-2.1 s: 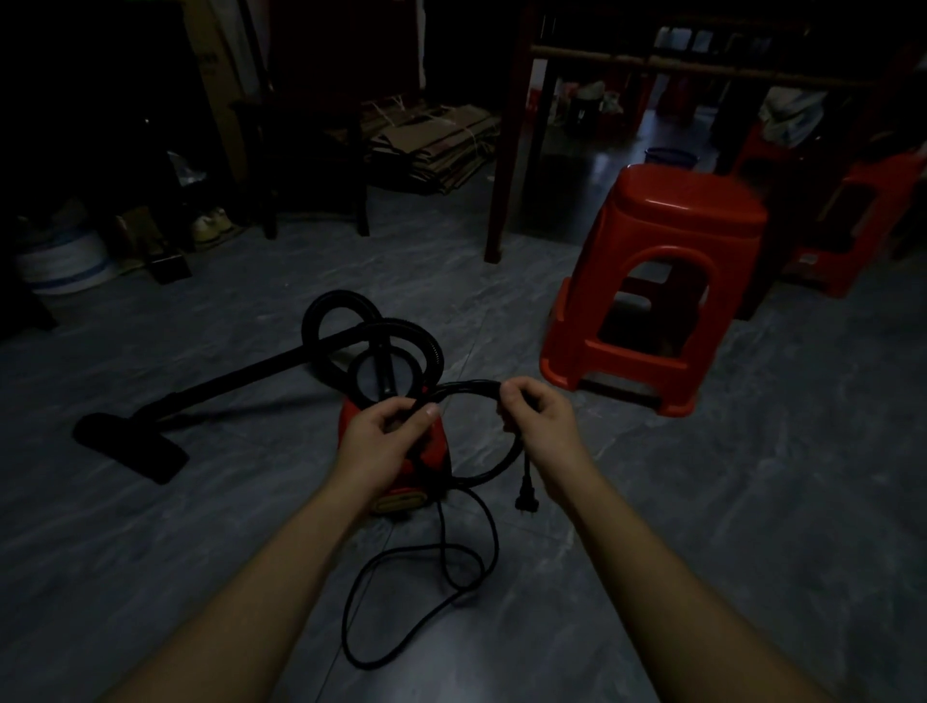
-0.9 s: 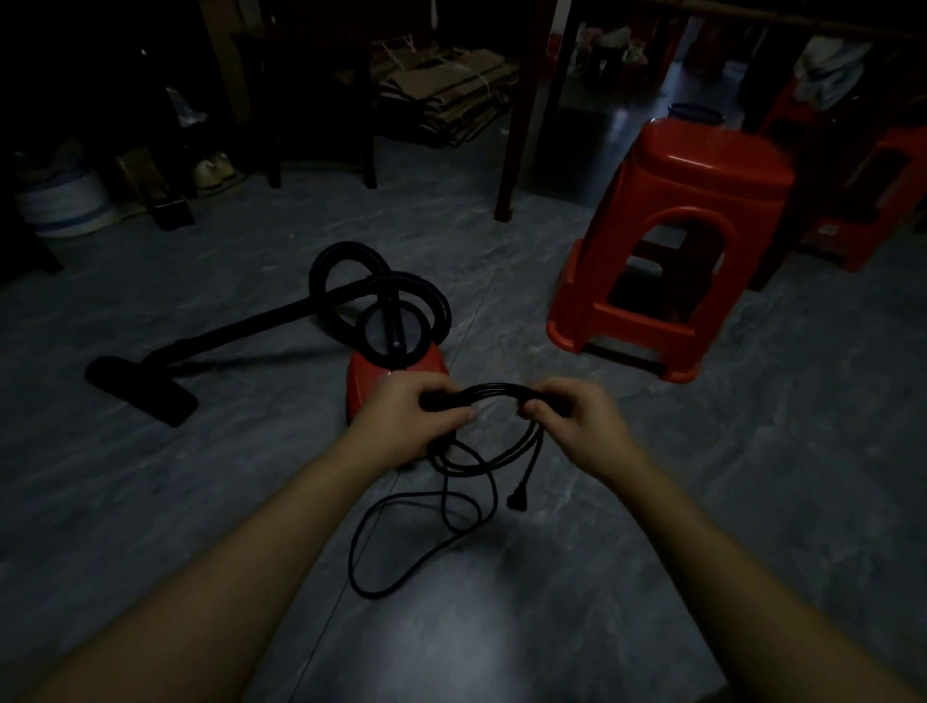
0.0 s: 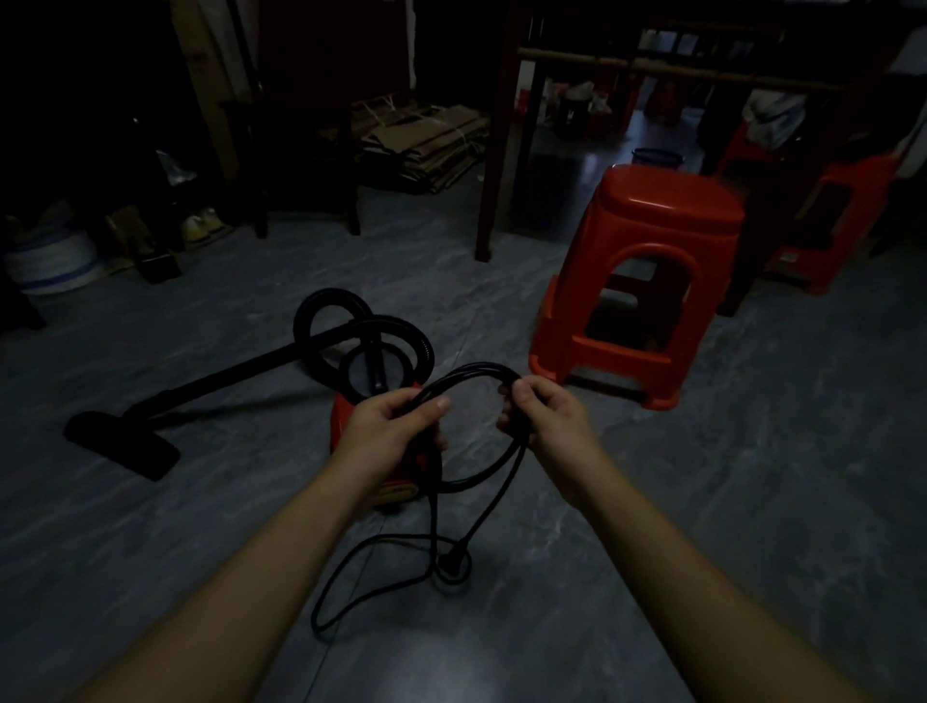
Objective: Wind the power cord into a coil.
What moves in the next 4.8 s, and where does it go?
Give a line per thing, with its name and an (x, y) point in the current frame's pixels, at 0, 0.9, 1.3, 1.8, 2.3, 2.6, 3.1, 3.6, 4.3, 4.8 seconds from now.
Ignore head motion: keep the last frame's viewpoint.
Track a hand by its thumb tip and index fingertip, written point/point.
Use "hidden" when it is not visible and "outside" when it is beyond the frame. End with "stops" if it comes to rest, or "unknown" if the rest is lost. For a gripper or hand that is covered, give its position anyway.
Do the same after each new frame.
black power cord: (466, 429) (449, 428) (449, 430) (459, 430) (454, 428) (449, 430) (458, 423) (477, 405) (488, 385) (485, 384)
left hand: (445, 400)/(448, 409) (421, 375)/(425, 401) (423, 380)/(425, 406) (427, 400)/(429, 425) (413, 401)/(422, 421) (405, 392)/(413, 413) (440, 426)/(437, 408) (434, 427)/(419, 407) (450, 456)/(431, 448) (455, 465)/(423, 442)
right hand: (514, 383)/(498, 392) (489, 428)/(484, 448) (491, 422)/(478, 428) (499, 410)/(489, 420) (493, 408)/(487, 415) (487, 419)/(483, 419) (503, 403)/(493, 413) (523, 389)/(512, 396) (537, 384)/(522, 385) (530, 384)/(517, 386)

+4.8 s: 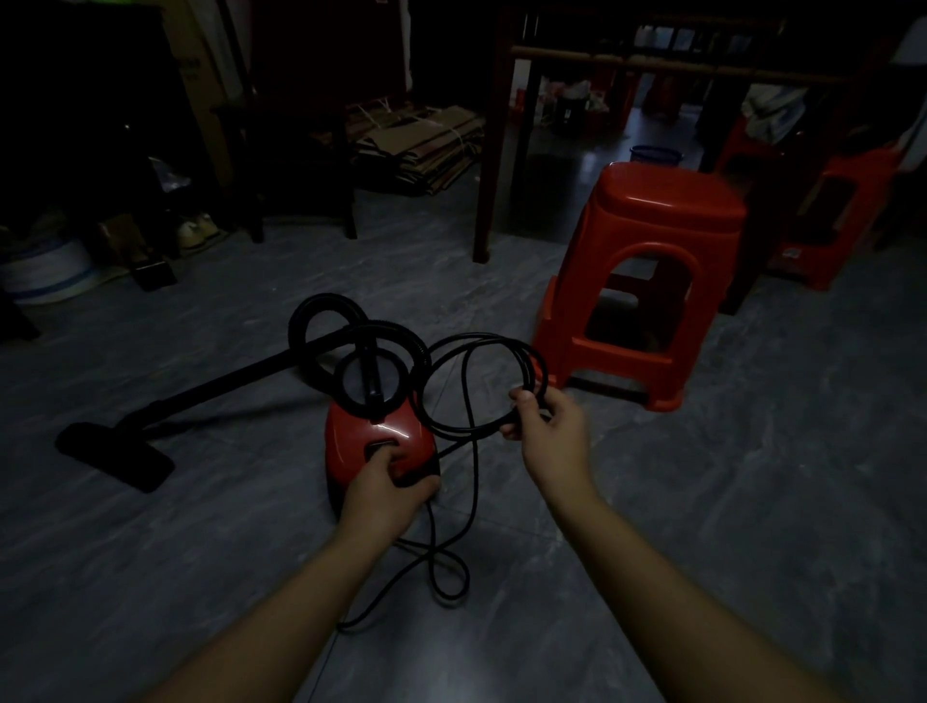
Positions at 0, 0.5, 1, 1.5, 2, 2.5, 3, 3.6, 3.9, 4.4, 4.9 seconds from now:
black power cord: (479, 391) (482, 394) (456, 421) (454, 430) (452, 429) (443, 457) (453, 454) (459, 427) (451, 427) (444, 462) (444, 491)
left hand: (449, 477)/(417, 452) (408, 445)/(396, 425) (379, 415)/(339, 388) (369, 404)/(374, 397) (389, 407)/(404, 411) (416, 435)/(419, 387) (431, 434)/(438, 394) (409, 439)/(412, 383) (400, 437)/(404, 373) (399, 450)/(423, 394) (416, 457)/(433, 431)
right hand: (526, 391)/(513, 393) (529, 395)/(515, 393) (496, 415)/(489, 422) (495, 421)/(488, 432) (496, 419)/(485, 429) (482, 433)/(473, 448) (497, 421)/(487, 439) (505, 408)/(490, 413) (481, 424)/(482, 406) (473, 421)/(470, 399) (468, 432)/(465, 440)

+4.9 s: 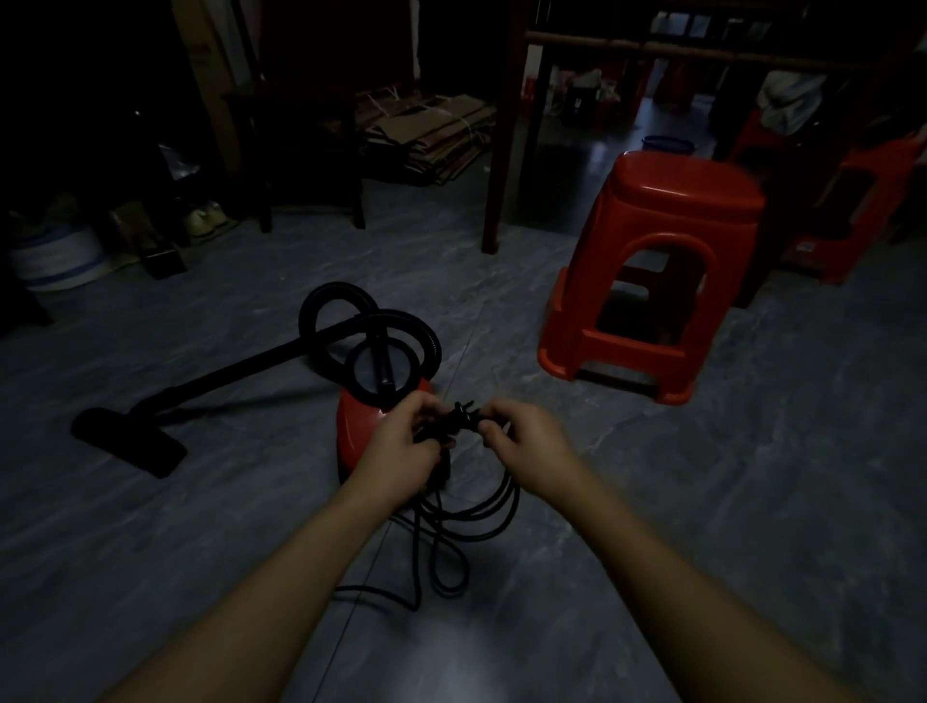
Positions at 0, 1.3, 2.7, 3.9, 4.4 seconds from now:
black power cord: (459, 478) (447, 493) (447, 462) (463, 442) (476, 424)
left hand: (431, 445)/(448, 419) (465, 450)/(464, 436) (454, 410)/(457, 408) (455, 416)/(451, 417) (442, 377)/(456, 410)
right hand: (483, 421)/(481, 429) (480, 448)/(476, 454) (472, 411)/(468, 423) (485, 390)/(477, 403) (513, 373)/(503, 395)

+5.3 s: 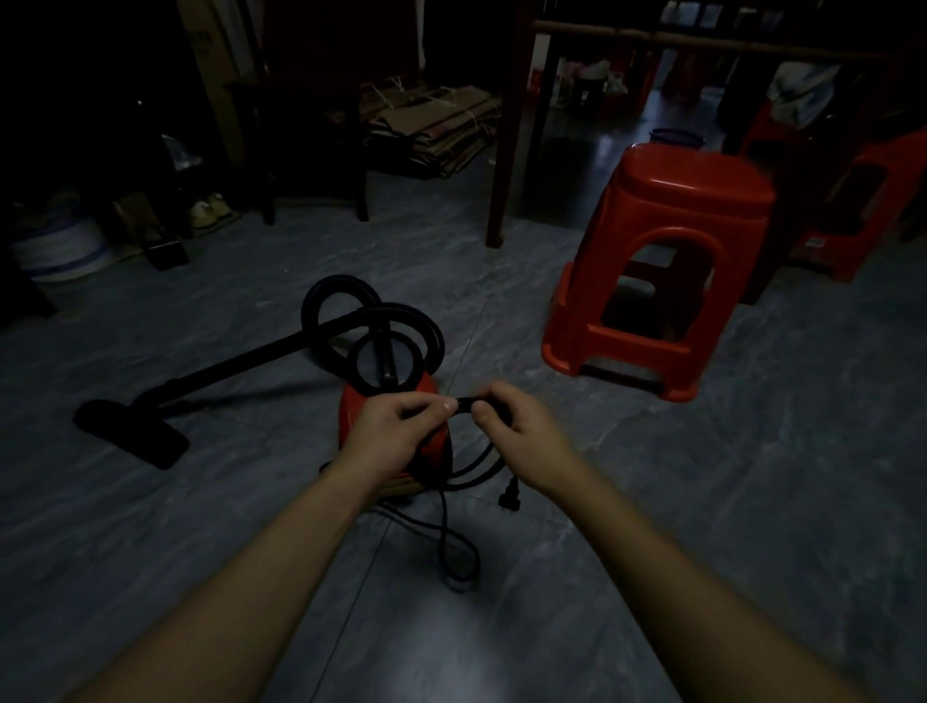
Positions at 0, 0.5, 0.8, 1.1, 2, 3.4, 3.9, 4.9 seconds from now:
black power cord: (458, 444) (471, 425) (470, 425) (460, 431) (472, 438) (439, 422) (406, 458) (337, 484)
left hand: (451, 397)/(457, 401) (433, 382)/(447, 404) (441, 384)/(453, 399) (456, 398)/(463, 402) (457, 397)/(467, 407) (432, 391)/(435, 384) (402, 437)/(408, 425) (326, 464)/(328, 462)
right hand: (473, 402)/(464, 407) (495, 380)/(493, 403) (496, 383)/(491, 402) (474, 400)/(468, 384) (499, 379)/(496, 401) (479, 376)/(477, 393) (446, 414)/(439, 427) (371, 433)/(373, 442)

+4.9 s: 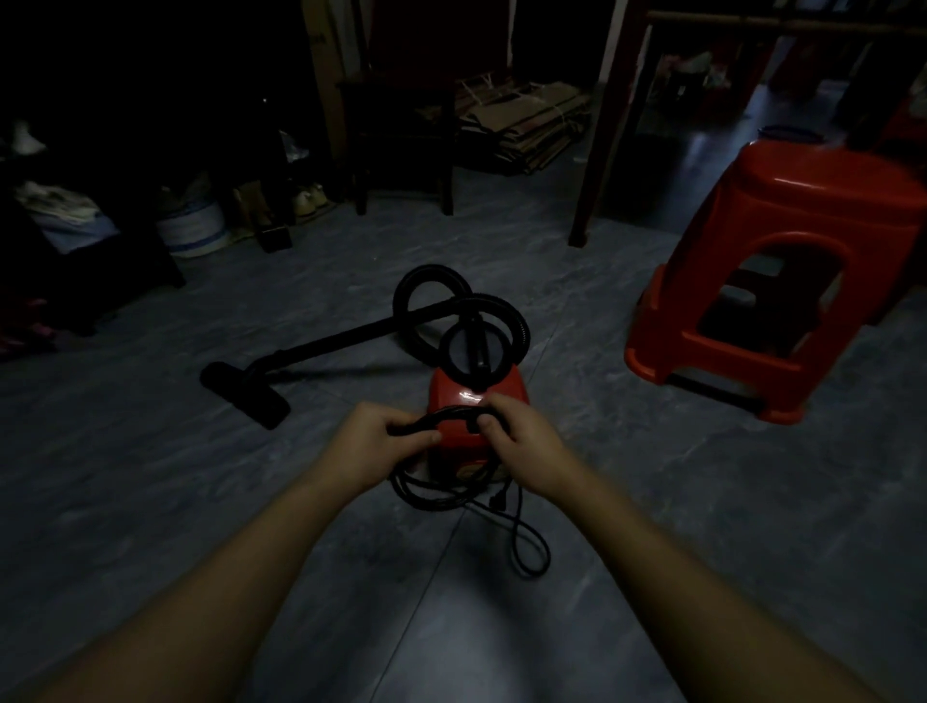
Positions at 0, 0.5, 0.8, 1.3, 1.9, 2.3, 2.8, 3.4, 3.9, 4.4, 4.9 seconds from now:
black power cord: (446, 458) (427, 465) (482, 444) (566, 418) (587, 431) (599, 412) (584, 420) (583, 403) (580, 406) (589, 426) (623, 412)
left hand: (439, 437)/(444, 436) (426, 438)/(424, 444) (485, 413)/(482, 407) (552, 393)/(550, 389) (584, 401)/(582, 401) (574, 397)/(576, 396) (561, 398)/(569, 394) (557, 410)/(560, 401) (547, 398)/(558, 382) (574, 408)/(582, 401) (609, 443)/(600, 437)
right hand: (479, 414)/(478, 424) (449, 412)/(441, 420) (508, 390)/(501, 403) (606, 376)/(591, 384) (612, 383)/(601, 398) (634, 367)/(616, 377) (620, 381)/(610, 392) (615, 362)/(602, 377) (618, 373)/(608, 358) (611, 379)/(618, 405) (648, 366)/(646, 392)

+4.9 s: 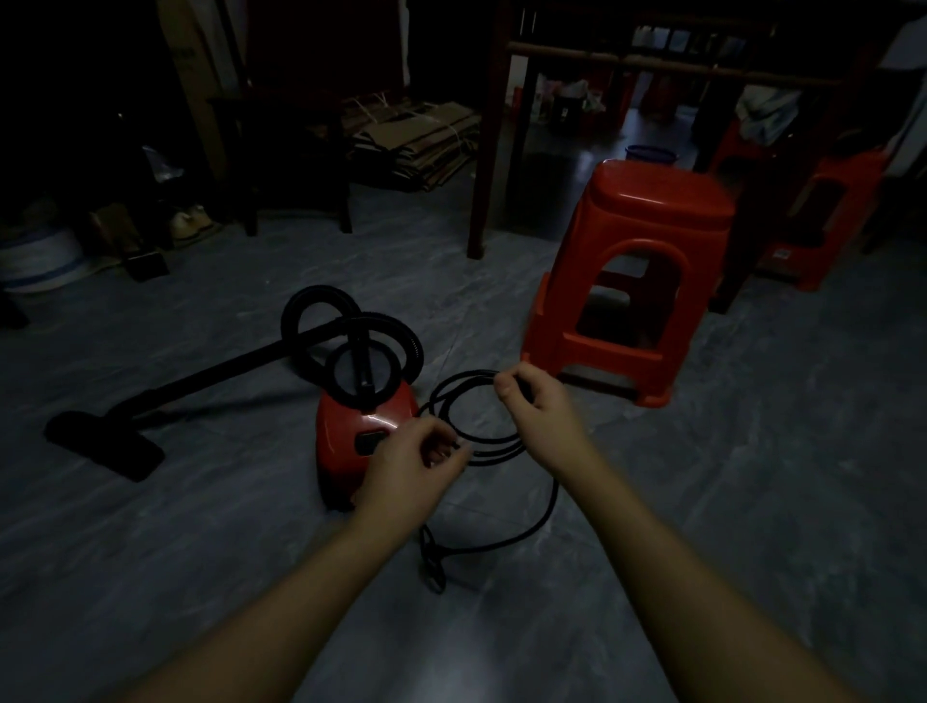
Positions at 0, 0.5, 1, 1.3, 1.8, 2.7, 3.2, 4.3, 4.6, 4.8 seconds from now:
black power cord: (477, 419) (480, 431) (472, 439) (476, 442) (481, 448) (451, 444) (441, 453) (409, 467) (425, 440) (435, 432)
left hand: (468, 450)/(459, 446) (466, 508)/(461, 510) (506, 568)/(507, 561) (510, 552)/(494, 538) (427, 469)/(427, 464) (425, 407)/(436, 390) (430, 405)/(445, 382) (425, 420)/(435, 399) (424, 411)/(422, 401) (421, 425)/(412, 421)
right hand: (495, 373)/(495, 398) (499, 386)/(500, 410) (489, 393)/(494, 419) (498, 395)/(502, 420) (493, 396)/(498, 422) (460, 397)/(455, 415) (454, 396)/(463, 391) (434, 422)/(427, 417) (452, 397)/(451, 411) (463, 393)/(464, 407)

